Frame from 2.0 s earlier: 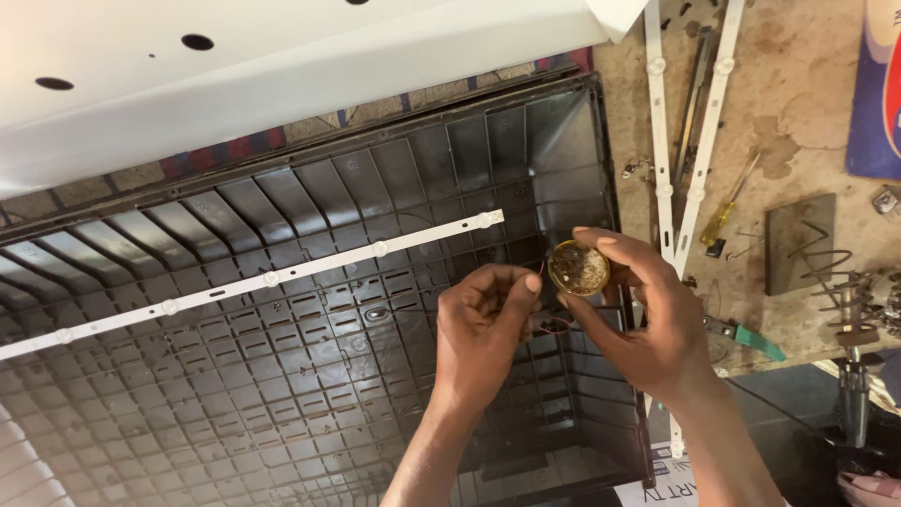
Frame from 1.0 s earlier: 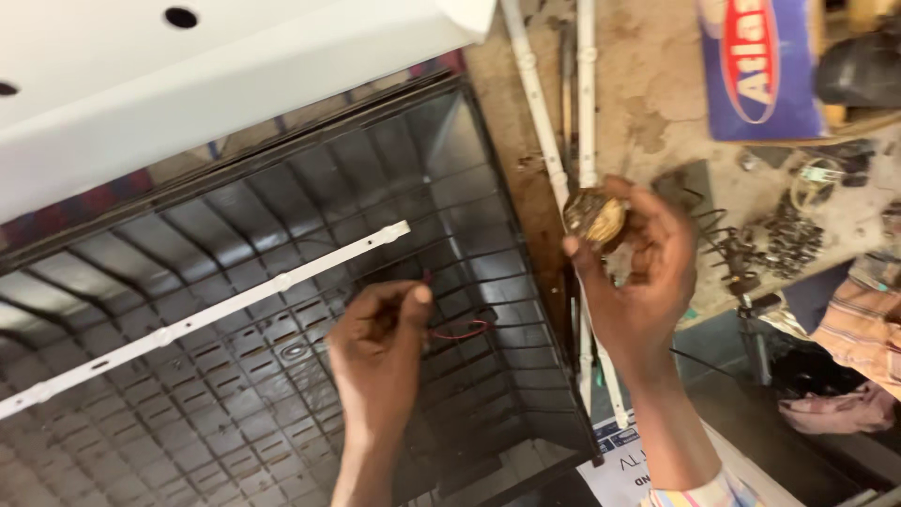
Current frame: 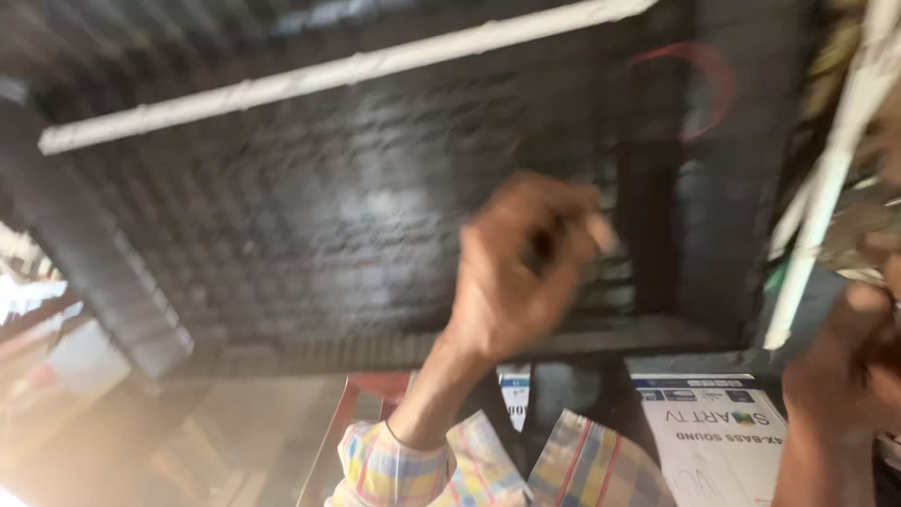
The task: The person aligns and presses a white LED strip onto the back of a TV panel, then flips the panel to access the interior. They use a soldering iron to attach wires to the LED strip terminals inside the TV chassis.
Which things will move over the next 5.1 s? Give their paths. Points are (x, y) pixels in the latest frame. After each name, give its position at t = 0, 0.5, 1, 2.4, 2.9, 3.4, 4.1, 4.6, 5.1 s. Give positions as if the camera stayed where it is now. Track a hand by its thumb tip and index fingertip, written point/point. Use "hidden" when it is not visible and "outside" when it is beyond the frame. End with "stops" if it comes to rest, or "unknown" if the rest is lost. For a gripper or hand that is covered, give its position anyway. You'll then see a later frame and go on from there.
green solder spool: hidden hidden hidden hidden (428, 364) outside outside outside outside
wooden tool drawer: hidden (385, 280) (364, 261) (384, 342) hidden hidden hidden hidden hidden
left hand: (598, 241)/(593, 221) (379, 330)/(380, 323) (295, 295)/(275, 287) unknown
right hand: (791, 287)/(828, 264) (457, 335)/(450, 327) (456, 284)/(448, 265) (461, 397)/(460, 367) (444, 471)/(492, 433) outside outside outside outside

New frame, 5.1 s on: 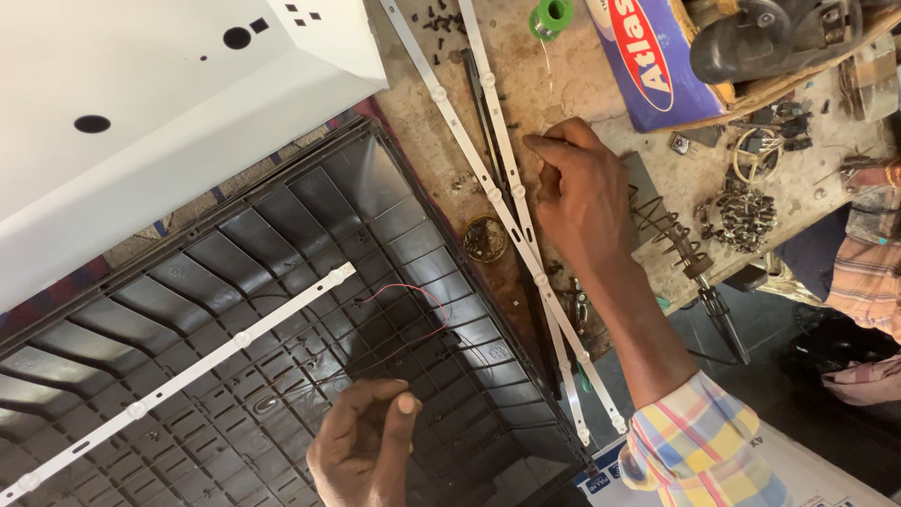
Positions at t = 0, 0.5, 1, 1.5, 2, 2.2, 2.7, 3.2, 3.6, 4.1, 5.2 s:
soldering iron with black handle: (711, 300) (711, 300) (759, 344) (666, 355) (611, 323) (603, 298) (569, 289) (663, 276) (662, 266) (659, 261) (653, 248)
left hand: (408, 396)/(400, 387) (404, 398)/(397, 390) (416, 386)/(408, 377) (411, 381)/(404, 374) stops
right hand: (550, 169)/(527, 141) (690, 338)/(670, 322) (812, 384)/(783, 369) (735, 370)/(709, 373) (647, 311)/(635, 330) (637, 317)/(623, 316) (587, 312)/(598, 293) (707, 292)/(672, 303) (706, 282)/(680, 288) (701, 274)/(669, 281) (698, 259)/(670, 275)

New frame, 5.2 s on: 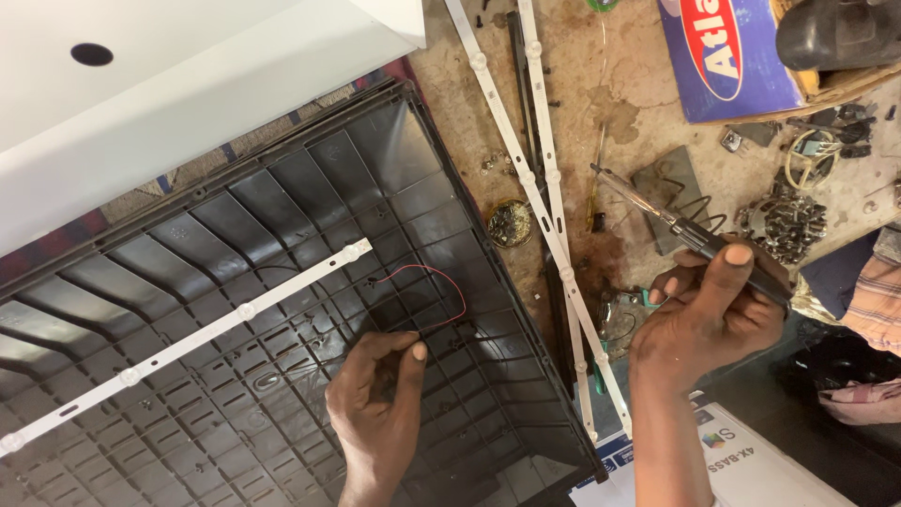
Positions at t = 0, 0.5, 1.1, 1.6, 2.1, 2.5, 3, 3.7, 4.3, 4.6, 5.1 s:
thin red wire: (446, 276) (446, 276) (435, 309) (431, 318) (427, 323) (443, 322) (447, 318) (452, 317) (457, 310) (458, 307) (464, 305)
soldering iron with black handle: (687, 231) (711, 217) (659, 213) (621, 214) (563, 228) (487, 286) (426, 311) (424, 317) (426, 319) (414, 328) (416, 323)
left hand: (419, 347)/(412, 341) (424, 348)/(403, 333) (373, 297)/(391, 352) (359, 326)/(370, 334) (341, 325)/(337, 323) (355, 326)/(347, 321) (350, 326)/(344, 321) stops
right hand: (740, 246)/(703, 261) (756, 261)/(724, 275) (715, 276)/(678, 286) (679, 259)/(637, 271) (610, 247)/(593, 268) (522, 293)/(520, 266) (445, 318)/(456, 288) (442, 322)/(450, 291) (444, 326)/(454, 294) (432, 336)/(442, 305) (431, 328)/(441, 302)

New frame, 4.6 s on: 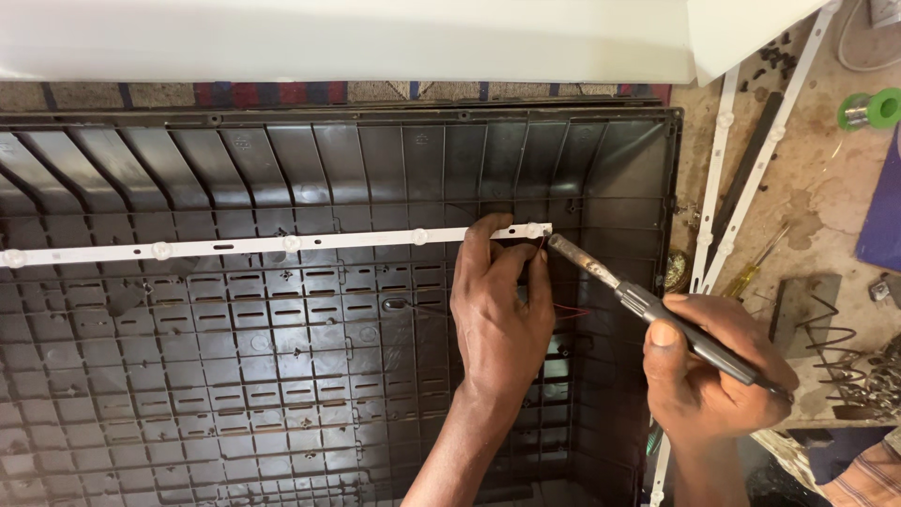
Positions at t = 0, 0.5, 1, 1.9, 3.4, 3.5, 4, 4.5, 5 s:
thin red wire: (569, 307) (569, 308) (567, 310) (548, 300) (555, 263) stops
soldering iron with black handle: (638, 300) (640, 297) (655, 301) (796, 435) outside outside outside outside outside
white LED strip: (697, 277) (697, 277) (697, 277) (697, 277) outside outside (250, 430) (237, 410) outside
left hand: (539, 256)/(531, 251) (538, 255)/(532, 253) (540, 256)/(534, 249) (615, 269)/(610, 252) outside outside/(341, 498) (217, 414)/(227, 409) (184, 403)/(217, 394) (555, 478)/(557, 456)
right hand: (666, 318)/(686, 298) (666, 310)/(683, 294) (690, 320)/(701, 296) (720, 441)/(778, 440) outside outside outside outside outside

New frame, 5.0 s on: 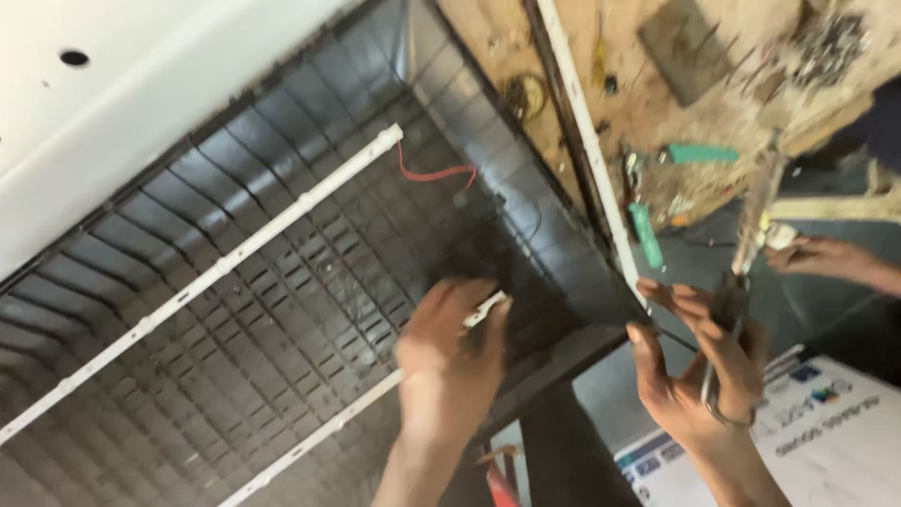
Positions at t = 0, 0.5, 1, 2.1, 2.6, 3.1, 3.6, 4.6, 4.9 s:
small round flux tin: (525, 97) (532, 80) (573, 100) (567, 276) (561, 272) (558, 270) (671, 204) (648, 155) (648, 155)
soldering iron with black handle: (731, 300) (588, 0) (670, 8) (659, 218) (648, 212) (642, 207) (786, 183) (801, 212) (790, 255)
thin black wire: (535, 225) (525, 192) (506, 187) (519, 211) (517, 214) (517, 215) (521, 213) (509, 235) (505, 241)
left hand: (491, 313)/(477, 297) (522, 269)/(530, 212) (516, 235)/(513, 194) (537, 241)/(531, 227) (533, 249)/(530, 245) (524, 255)/(526, 245) (519, 254)/(521, 229) (503, 273)/(507, 261) (498, 280)/(503, 268)
right hand: (632, 322)/(695, 300) (548, 122)/(569, 24) (572, 128)/(639, 43) (569, 296)/(636, 225) (562, 297)/(628, 222) (560, 294)/(622, 217) (674, 228)/(776, 174) (685, 227)/(753, 184) (690, 297)/(760, 271)

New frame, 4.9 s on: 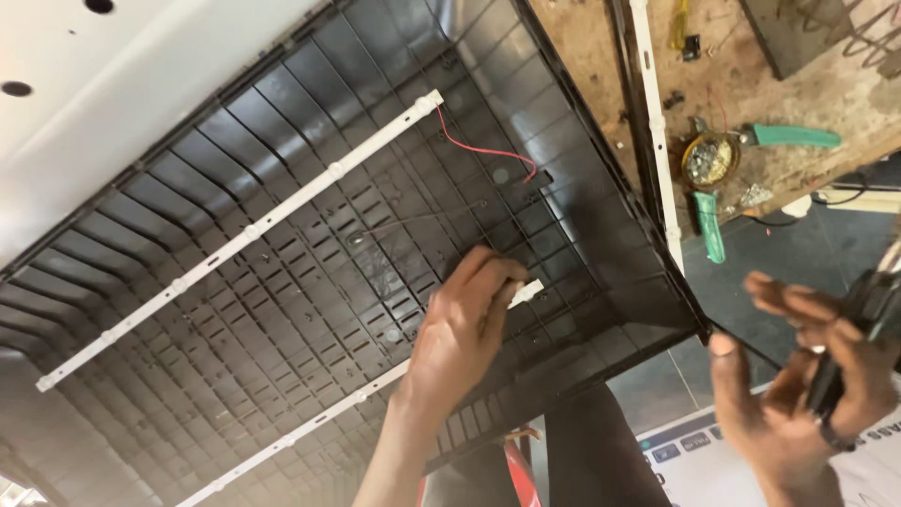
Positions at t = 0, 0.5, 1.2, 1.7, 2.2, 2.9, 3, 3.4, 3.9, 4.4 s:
soldering iron with black handle: (862, 313) (726, 408) (626, 399) (608, 387) (604, 381) (602, 382) (602, 379) (603, 378) (664, 375) (747, 348)
right hand: (727, 335)/(819, 327) (744, 477)/(753, 433) (638, 434)/(662, 405) (619, 422)/(640, 394) (614, 412)/(638, 383) (614, 416)/(636, 387) (615, 413)/(636, 386) (615, 415)/(638, 387) (688, 422)/(705, 386) (774, 395)/(793, 366)

